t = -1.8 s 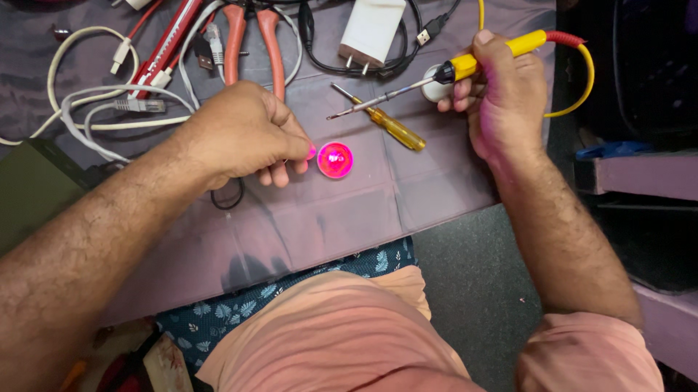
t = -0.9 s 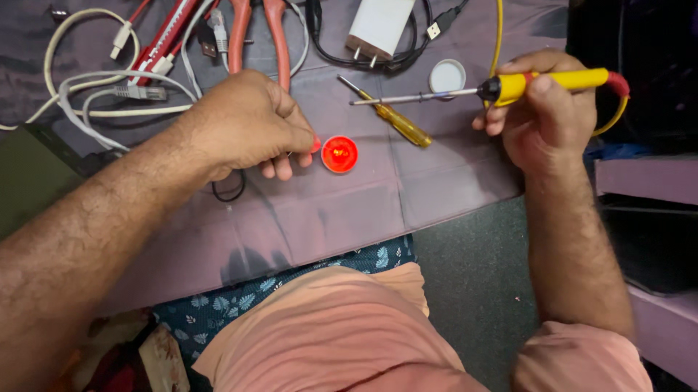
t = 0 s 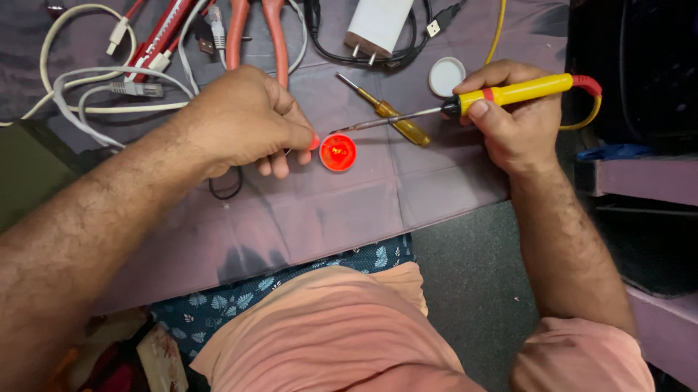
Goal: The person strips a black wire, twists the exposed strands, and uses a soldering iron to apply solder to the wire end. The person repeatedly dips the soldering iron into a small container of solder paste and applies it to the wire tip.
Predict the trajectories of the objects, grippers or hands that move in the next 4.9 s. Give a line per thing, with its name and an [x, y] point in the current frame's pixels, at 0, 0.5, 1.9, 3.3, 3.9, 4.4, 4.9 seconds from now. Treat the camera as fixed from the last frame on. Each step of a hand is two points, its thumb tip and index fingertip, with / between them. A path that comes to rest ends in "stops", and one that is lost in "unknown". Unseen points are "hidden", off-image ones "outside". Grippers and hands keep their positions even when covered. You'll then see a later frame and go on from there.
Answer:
yellow soldering iron: [472, 102] [465, 103] [464, 115] [377, 155] [358, 144] [426, 168] [455, 179]
small round solder paste container: [338, 152] [338, 152] [338, 152] [338, 152] [326, 165] [335, 168] [335, 168]
small LED with wire leads: [335, 151] [334, 152] [332, 153] [321, 156] [317, 166] [331, 167] [328, 169]
left hand: [309, 137]/[306, 145] [306, 138]/[303, 144] [309, 142]/[305, 150] [301, 146]/[301, 150] [301, 168]/[298, 171] [307, 166]/[302, 172] [312, 167]/[303, 173]
right hand: [473, 102]/[468, 93] [462, 104]/[457, 90] [464, 128]/[471, 95] [359, 164]/[375, 123] [327, 185]/[342, 133] [415, 188]/[426, 154] [450, 186]/[465, 166]

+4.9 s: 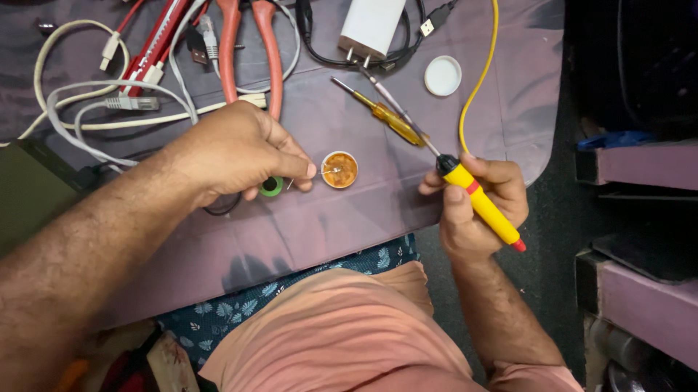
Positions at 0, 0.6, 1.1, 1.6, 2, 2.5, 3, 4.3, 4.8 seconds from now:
yellow soldering iron: [459, 177] [486, 174] [467, 170] [462, 168] [461, 168] [462, 167] [468, 166] [511, 155] [482, 169]
right hand: [455, 185]/[470, 164] [499, 173]/[487, 162] [480, 160]/[469, 161] [473, 158]/[462, 160] [472, 156]/[461, 160] [475, 156]/[462, 160] [481, 153]/[468, 160] [533, 147]/[508, 154] [501, 157]/[484, 163]

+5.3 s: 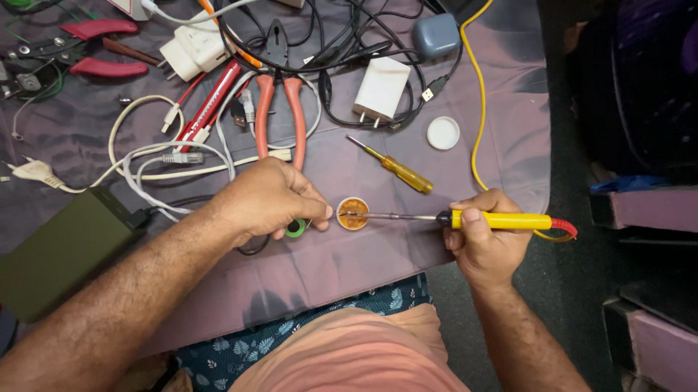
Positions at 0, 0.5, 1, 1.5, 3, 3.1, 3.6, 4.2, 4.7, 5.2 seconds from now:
yellow soldering iron: [461, 219] [459, 218] [459, 216] [478, 209] [481, 210] [482, 209] [479, 211] [477, 210] [465, 206] [406, 204]
left hand: [326, 212]/[324, 217] [327, 212]/[325, 217] [326, 213]/[324, 216] [326, 214]/[324, 219] [330, 210]/[326, 216] [329, 210]/[327, 216] [330, 210]/[328, 216] [328, 211]/[328, 216] [329, 208]/[328, 215] [326, 199]/[325, 199]
right hand: [471, 207]/[462, 214] [466, 207]/[459, 214] [469, 202]/[460, 210] [494, 197]/[478, 204] [496, 199]/[479, 204] [498, 198]/[481, 203] [494, 199]/[479, 206] [492, 199]/[477, 201] [469, 211]/[468, 189] [373, 225]/[388, 204]

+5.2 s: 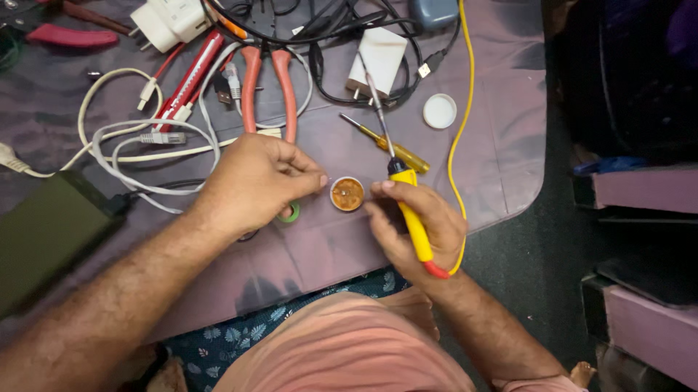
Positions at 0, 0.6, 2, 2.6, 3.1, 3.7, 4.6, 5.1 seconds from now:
yellow soldering iron: [405, 184] [384, 174] [365, 187] [394, 185] [428, 184] [480, 194] [469, 196] [455, 197]
small LED with wire leads: [338, 188] [335, 188] [327, 187] [320, 186] [327, 192] [339, 190] stops
left hand: [321, 180]/[319, 181] [329, 180]/[327, 179] [319, 185]/[317, 182] [310, 186]/[306, 186] [308, 196]/[306, 195] [326, 193]/[318, 193] [320, 189]/[315, 186] [320, 190]/[315, 187]
right hand: [370, 207]/[387, 185] [338, 212]/[367, 171] [335, 212]/[345, 185] [361, 207]/[377, 184] [411, 206]/[424, 176] [489, 202]/[492, 173] [485, 190]/[473, 188] [471, 183]/[462, 192]

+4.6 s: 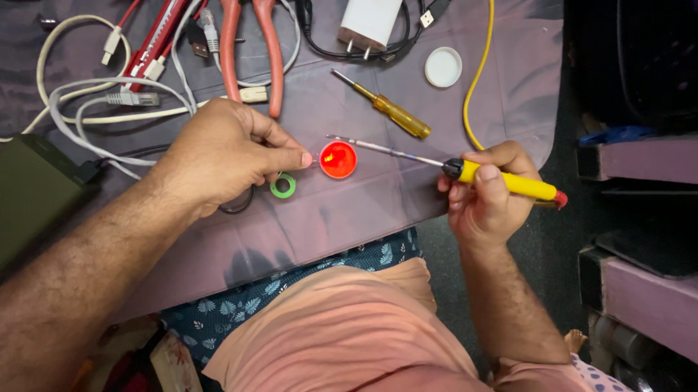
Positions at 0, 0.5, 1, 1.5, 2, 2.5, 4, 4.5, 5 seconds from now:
yellow soldering iron: [472, 173] [456, 174] [452, 172] stops
right hand: [491, 167]/[477, 164] [476, 158]/[464, 168] [470, 155]/[461, 168] [470, 152]/[460, 166] stops

